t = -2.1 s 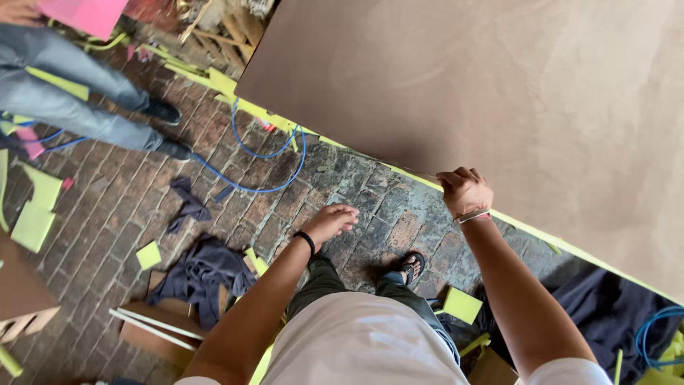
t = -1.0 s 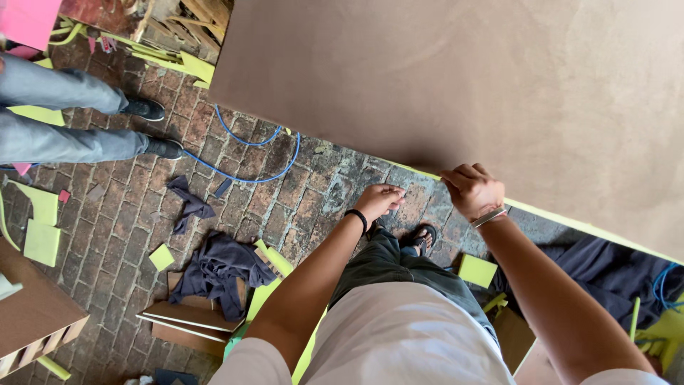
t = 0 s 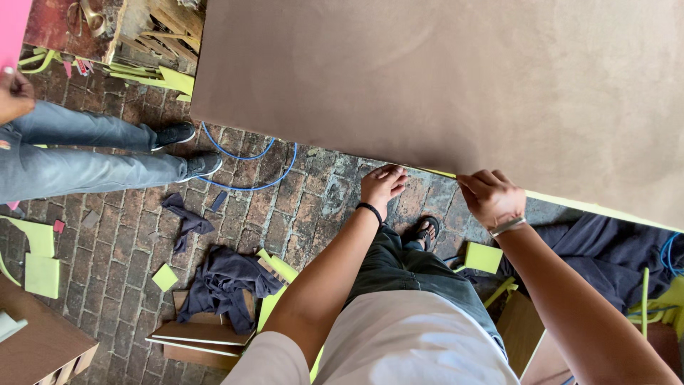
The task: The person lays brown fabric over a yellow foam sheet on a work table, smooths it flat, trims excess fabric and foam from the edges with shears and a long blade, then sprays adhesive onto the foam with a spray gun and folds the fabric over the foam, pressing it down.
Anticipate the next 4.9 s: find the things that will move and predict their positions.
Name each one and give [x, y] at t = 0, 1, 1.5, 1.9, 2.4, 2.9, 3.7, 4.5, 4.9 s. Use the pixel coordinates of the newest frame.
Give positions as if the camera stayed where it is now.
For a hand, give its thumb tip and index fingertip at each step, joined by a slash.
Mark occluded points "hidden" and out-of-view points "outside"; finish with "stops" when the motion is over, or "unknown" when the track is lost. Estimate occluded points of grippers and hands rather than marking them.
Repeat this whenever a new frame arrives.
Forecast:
long metal blade: hidden hidden hidden hidden hidden hidden [616, 247] [399, 121] [410, 92]
thin yellow foam strip: [433, 171] [444, 176] [454, 180] [476, 191] [508, 213] [499, 212] [415, 233] [326, 206] [327, 168]
left hand: [399, 168]/[400, 169] [393, 172]/[394, 171] [383, 176]/[382, 173] [363, 182]/[360, 179] [358, 205]/[351, 197] [338, 205]/[331, 199] [314, 224]/[291, 230] [364, 139]/[365, 143] [351, 182]/[346, 183]
right hand: [458, 177]/[457, 177] [493, 188]/[492, 185] [511, 193]/[508, 187] [555, 189]/[547, 184] [617, 207]/[610, 205] outside/[682, 227] outside/[675, 256] [457, 158]/[457, 150] [452, 143]/[455, 133]

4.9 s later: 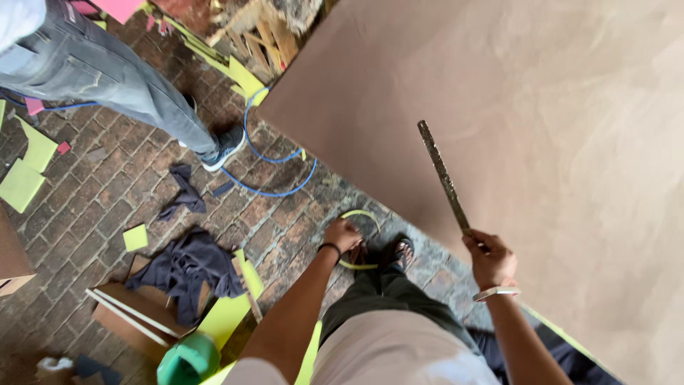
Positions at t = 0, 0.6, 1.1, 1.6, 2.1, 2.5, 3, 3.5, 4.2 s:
yellow foam sheet covered with brown fabric: [524, 150] [524, 150] [524, 150] [524, 150] [562, 190] [582, 187] [659, 203] outside outside
long metal blade: [445, 180] [399, 95] outside outside outside hidden hidden hidden hidden
thin yellow foam strip: [353, 214] [359, 198] hidden hidden hidden hidden hidden hidden hidden
left hand: [363, 233]/[359, 231] [279, 177]/[274, 170] [271, 101]/[274, 99] [326, 98]/[322, 76] [323, 89]/[313, 62] [331, 69]/[315, 65] [683, 160]/[641, 163] outside [577, 201]/[547, 185]
right hand: [466, 237]/[471, 230] [414, 148]/[413, 145] [290, 4]/[295, 2] [394, 156]/[393, 156] [397, 193]/[397, 190] [433, 232]/[431, 228] [488, 327]/[538, 284] outside outside

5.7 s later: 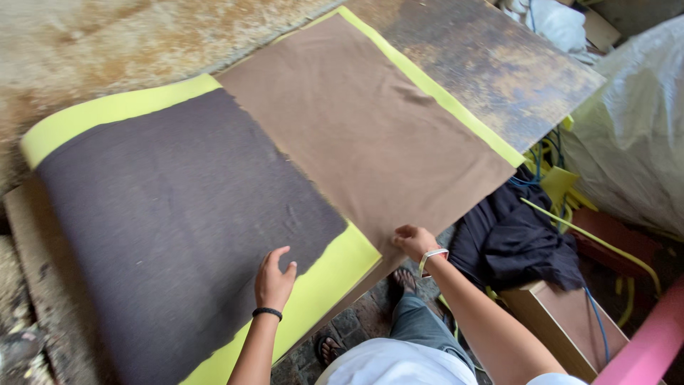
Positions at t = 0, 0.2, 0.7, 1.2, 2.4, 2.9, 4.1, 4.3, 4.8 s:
yellow foam sheet covered with brown fabric: [251, 187] [251, 187] [257, 203] [246, 162] stops
left hand: [294, 264]/[287, 249] [342, 242]/[334, 224] [384, 217]/[363, 195] [347, 130]/[333, 113] [307, 58]/[290, 44] [386, 123]/[372, 103] [336, 320]/[329, 317] outside outside
right hand: [394, 237]/[396, 229] [441, 203]/[447, 190] [456, 159]/[469, 158] [379, 179]/[365, 157] [360, 96]/[361, 75] [414, 136]/[425, 114] [372, 261]/[361, 251] [304, 303]/[292, 292] [198, 348]/[193, 338]

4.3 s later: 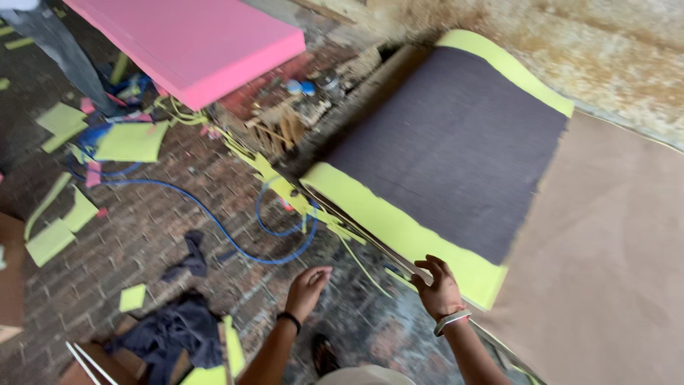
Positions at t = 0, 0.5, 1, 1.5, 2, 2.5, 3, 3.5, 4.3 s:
yellow foam sheet covered with brown fabric: [502, 192] [502, 192] [502, 192] [502, 192] [502, 192] [502, 192] [502, 192] [502, 192] [577, 278]
large tailor's shears: [267, 98] [267, 98] [267, 98] [266, 106] [289, 130] [340, 267] outside outside outside
left hand: [326, 274]/[328, 270] [272, 224]/[277, 223] [259, 166]/[263, 166] [272, 124]/[264, 105] [290, 153]/[295, 145] [326, 289]/[355, 281] outside outside outside
right hand: [412, 276]/[417, 263] [358, 203]/[362, 198] [321, 145]/[323, 140] [316, 152]/[322, 150] [312, 197]/[320, 197] [298, 288]/[317, 286] outside outside outside

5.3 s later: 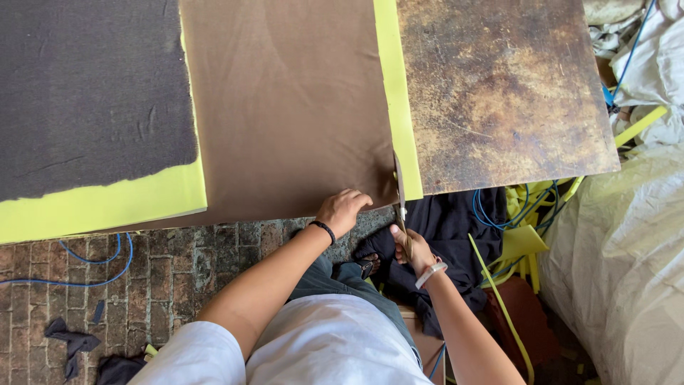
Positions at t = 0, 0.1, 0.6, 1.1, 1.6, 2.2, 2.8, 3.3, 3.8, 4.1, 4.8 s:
yellow foam sheet covered with brown fabric: [203, 112] [204, 112] [213, 110] [215, 114] [212, 113] [210, 114] [209, 111] [210, 115] [211, 119] [203, 133] [203, 133]
large tailor's shears: [402, 209] [405, 212] [410, 219] [413, 233] [401, 213] [409, 239] [395, 221] [403, 207] [404, 191] [402, 177] [394, 138]
left hand: [357, 207]/[369, 200] [358, 211]/[367, 196] [363, 210]/[373, 203] [358, 198]/[365, 188] [361, 206]/[373, 202] [353, 177]/[357, 166] [357, 188]/[362, 177] [362, 211]/[374, 204] [361, 218]/[375, 211] [338, 120]/[337, 97] [341, 124]/[327, 64]
right hand: [393, 226]/[396, 241] [395, 232]/[398, 248] [402, 239]/[404, 255] [407, 253]/[408, 272] [392, 229]/[396, 249] [400, 260]/[403, 278] [384, 237]/[385, 256] [387, 226]/[397, 244] [391, 213]/[401, 232] [388, 197]/[394, 217] [382, 156]/[390, 165]

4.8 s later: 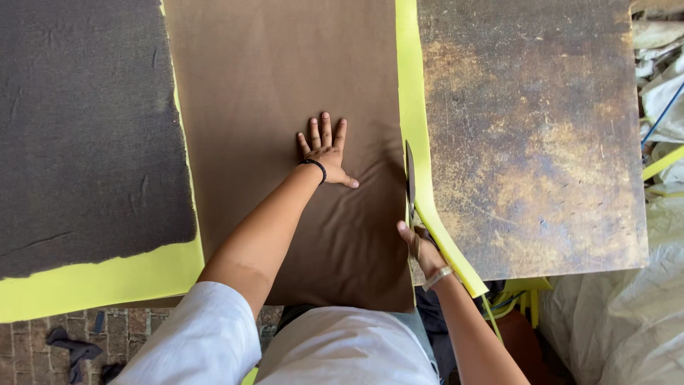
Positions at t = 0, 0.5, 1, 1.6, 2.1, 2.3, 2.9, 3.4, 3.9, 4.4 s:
large tailor's shears: [410, 198] [406, 159] [401, 136] [400, 90] [398, 51] [397, 59] [395, 2] outside outside outside
yellow foam offcut with dark fabric backing: [423, 187] [423, 172] [428, 161] [435, 146] [452, 135] [463, 134] [462, 95] [457, 51] [452, 18] [457, 13]
left hand: [355, 187]/[341, 118] [363, 137]/[343, 94] [367, 126]/[337, 87] stops
right hand: [398, 222]/[404, 222] [393, 188]/[398, 196] [388, 155]/[395, 161] [388, 109]/[398, 119] [383, 75]/[395, 94] [384, 76]/[392, 97] [383, 22]/[396, 32] outside/[387, 14] outside outside

